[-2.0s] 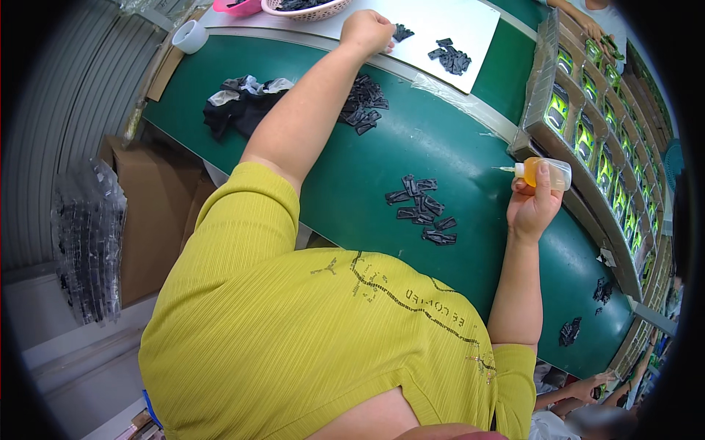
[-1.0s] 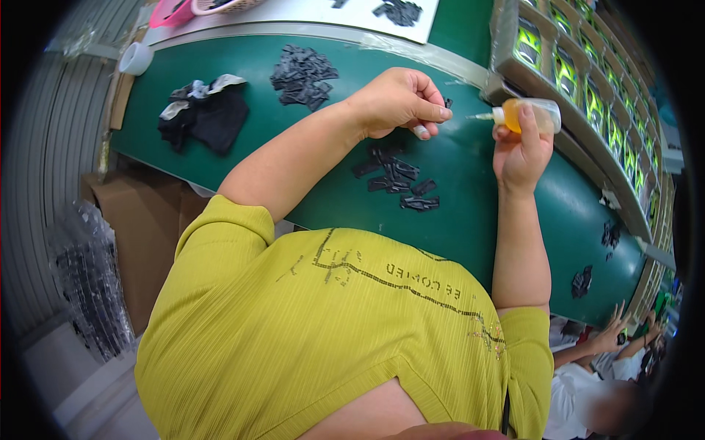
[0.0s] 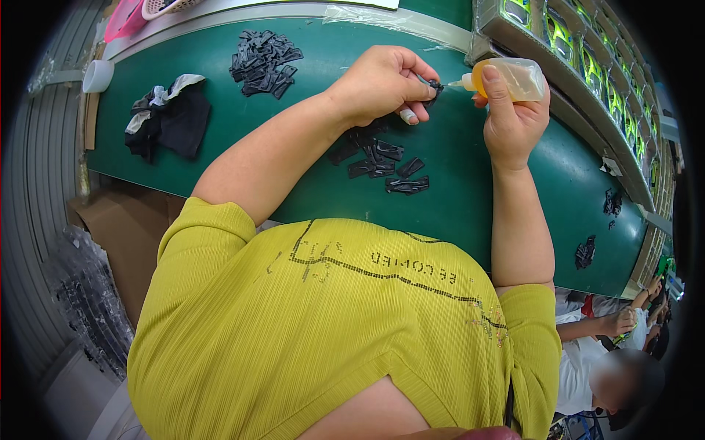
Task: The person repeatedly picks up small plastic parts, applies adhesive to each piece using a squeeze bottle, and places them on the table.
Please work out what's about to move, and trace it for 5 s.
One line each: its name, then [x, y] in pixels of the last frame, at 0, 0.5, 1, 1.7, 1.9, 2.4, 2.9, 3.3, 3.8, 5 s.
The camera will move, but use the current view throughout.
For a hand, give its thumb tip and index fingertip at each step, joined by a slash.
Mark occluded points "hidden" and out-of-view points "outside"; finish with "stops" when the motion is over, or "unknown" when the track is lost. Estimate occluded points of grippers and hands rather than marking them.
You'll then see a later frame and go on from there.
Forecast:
squeeze bottle of amber glue: [506, 80] [505, 86] [497, 87] [522, 85] [520, 80] [518, 80] [512, 81] [505, 83] [501, 82] [492, 89]
small black plastic part: [432, 89] [431, 93] [432, 97] [349, 3] outside hidden hidden hidden hidden hidden
small black plastic part: hidden hidden hidden hidden hidden [295, 62] [422, 91] [426, 98] stops
left hand: [434, 91]/[433, 82] [433, 86]/[432, 82] [434, 87]/[433, 84] [350, 1]/outside outside [298, 56]/[290, 45] [423, 88]/[426, 80] [430, 97]/[424, 85] stops
right hand: [493, 73]/[500, 65] [494, 81]/[497, 70] [480, 85]/[492, 68] [520, 75]/[517, 71] [518, 70]/[514, 65] [513, 71]/[512, 67] [506, 74]/[504, 68] [491, 77]/[498, 68] [485, 77]/[496, 67] [475, 87]/[485, 70]

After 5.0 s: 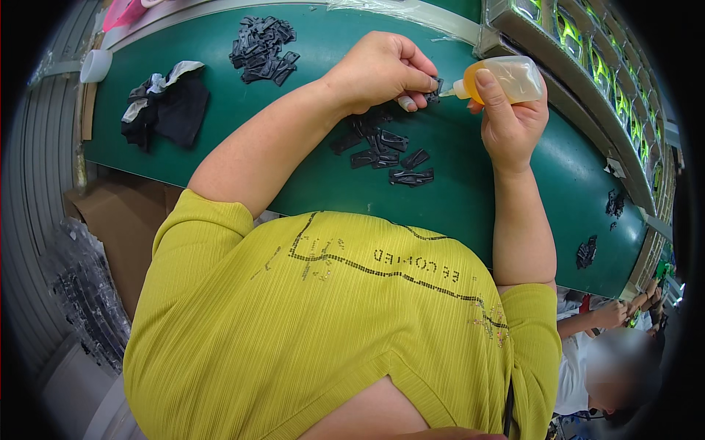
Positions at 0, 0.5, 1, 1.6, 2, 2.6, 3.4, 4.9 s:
squeeze bottle of amber glue: [501, 81] [531, 78] [528, 75] [525, 76] [520, 75] [511, 73] [510, 79] [529, 76]
small black plastic part: [434, 90] [422, 67] outside hidden hidden hidden hidden hidden
small black plastic part: hidden hidden hidden [341, 31] [429, 80] [432, 86] [433, 88] [382, 20]
left hand: [437, 83]/[432, 77] [422, 59]/[420, 53] outside [334, 33]/[333, 22] [431, 78]/[432, 69] [434, 85]/[433, 76] [434, 81]/[434, 73] [383, 16]/[378, 10]
right hand: [484, 78]/[495, 62] [530, 71]/[528, 65] [525, 65]/[523, 60] [520, 68]/[518, 63] [510, 66]/[510, 59] [494, 68]/[505, 59] [499, 74]/[500, 62] [528, 69]/[522, 63]

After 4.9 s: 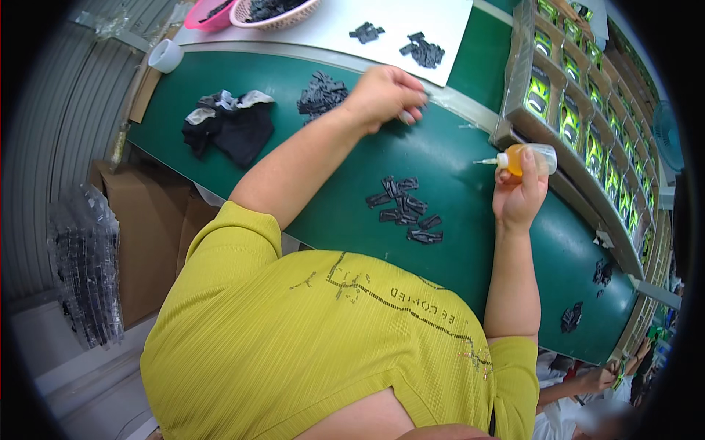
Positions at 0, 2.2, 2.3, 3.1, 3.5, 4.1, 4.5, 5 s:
squeeze bottle of amber glue: [529, 159] [516, 158] [516, 158] [516, 163] [506, 162] [503, 163] [530, 153] [527, 155]
small black plastic part: hidden [453, 164] [452, 165] [454, 164] [454, 165] [454, 166] [452, 160] [368, 32]
left hand: [424, 99]/[421, 92] [457, 160]/[456, 155] stops
right hand: [529, 153]/[525, 148] [508, 151]/[513, 145] [507, 151]/[512, 145] [510, 158]/[511, 150] [493, 159]/[505, 146] [491, 160]/[501, 149] [530, 148]/[526, 142] [527, 147]/[522, 143]

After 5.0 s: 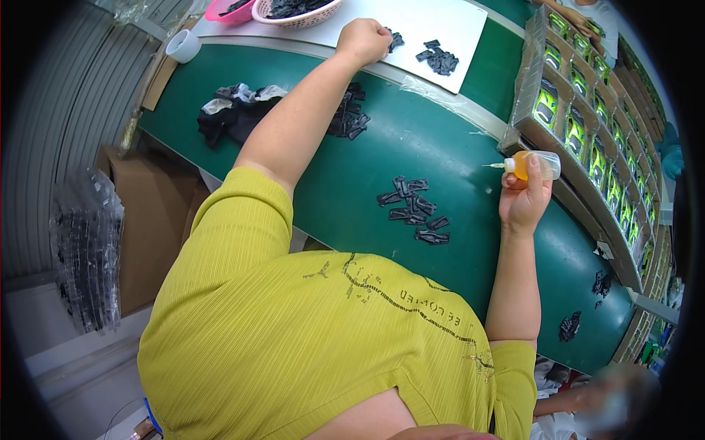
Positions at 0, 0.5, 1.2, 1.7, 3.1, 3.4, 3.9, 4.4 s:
squeeze bottle of amber glue: [534, 166] [533, 165] [531, 167] [527, 166] [517, 169] [515, 168] [512, 170] [537, 169]
small black plastic part: hidden [359, 87] [466, 160] [466, 164] [464, 167] [464, 168] [464, 169] [451, 116]
left hand: [390, 40]/[383, 38] [358, 91]/[355, 80] [467, 164]/[471, 155] [467, 165]/[469, 159] [468, 163]/[469, 158] [468, 165]/[469, 159] [468, 165]/[469, 159] [449, 119]/[449, 113]
right hand: [535, 159]/[531, 155] [535, 158]/[530, 155] [527, 160]/[526, 157] [517, 157]/[525, 154] [507, 164]/[513, 157] [504, 163]/[512, 155] [498, 166]/[510, 157] [539, 164]/[533, 158]

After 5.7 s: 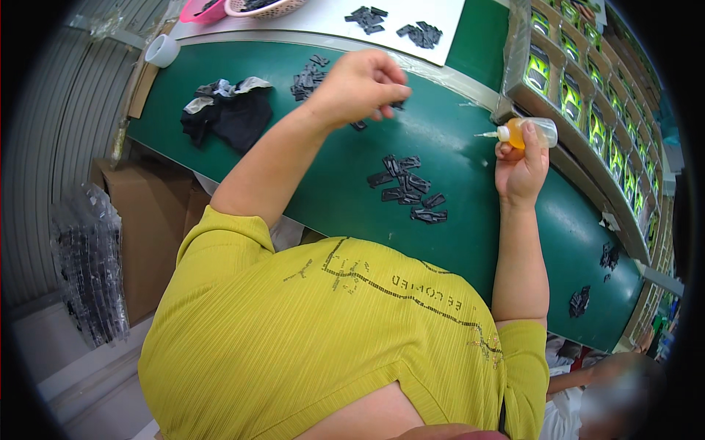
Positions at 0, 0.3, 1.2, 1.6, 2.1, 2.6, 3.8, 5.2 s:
squeeze bottle of amber glue: [529, 133] [526, 132] [524, 134] [523, 134] [507, 138] [504, 137] [526, 132] [528, 133]
small black plastic part: [398, 104] [450, 139] [453, 143] [455, 143] [453, 144] [453, 146] [366, 21] hidden
small black plastic part: [358, 124] [358, 124] [358, 124] [358, 124] [358, 124] [358, 124] [358, 124] [459, 135]
left hand: [406, 94]/[399, 87] [457, 134]/[456, 126] [454, 144]/[455, 135] [455, 142]/[456, 134] [457, 138]/[456, 134] [457, 139]/[456, 136] [364, 21]/[361, 17] [458, 138]/[459, 128]

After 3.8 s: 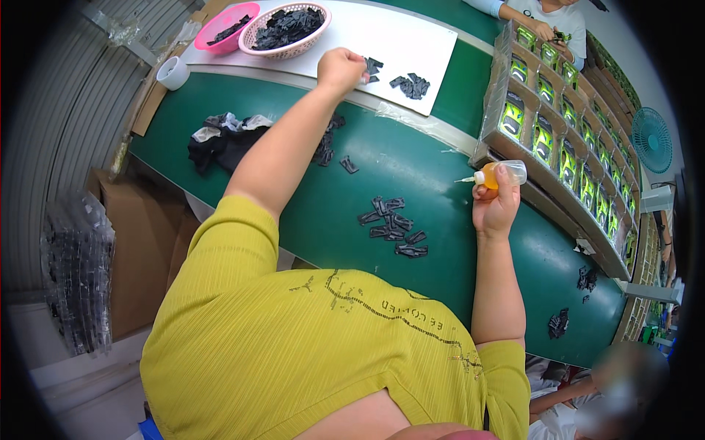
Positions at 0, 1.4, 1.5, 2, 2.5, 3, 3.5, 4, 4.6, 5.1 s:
squeeze bottle of amber glue: [502, 174] [504, 175] [500, 175] [496, 176] [497, 175] [490, 179] [488, 180] [504, 173] stops
small black plastic part: [349, 165] [443, 179] [442, 180] [442, 182] [443, 182] [442, 182] [442, 182] [441, 180] [365, 68] hidden
left hand: [365, 69]/[363, 65] [442, 181]/[443, 172] [441, 182]/[442, 173] [443, 183]/[443, 175] [443, 184]/[443, 176] [443, 180]/[443, 174] [444, 181]/[443, 175] [443, 179]/[442, 173] [366, 66]/[361, 62] [342, 119]/[334, 104]
right hand: [503, 167]/[500, 166] [500, 169]/[499, 167] [495, 170]/[496, 166] [486, 170]/[495, 165] [487, 169]/[496, 164] [481, 176]/[487, 167] [477, 176]/[487, 166] [498, 169]/[498, 165] stops

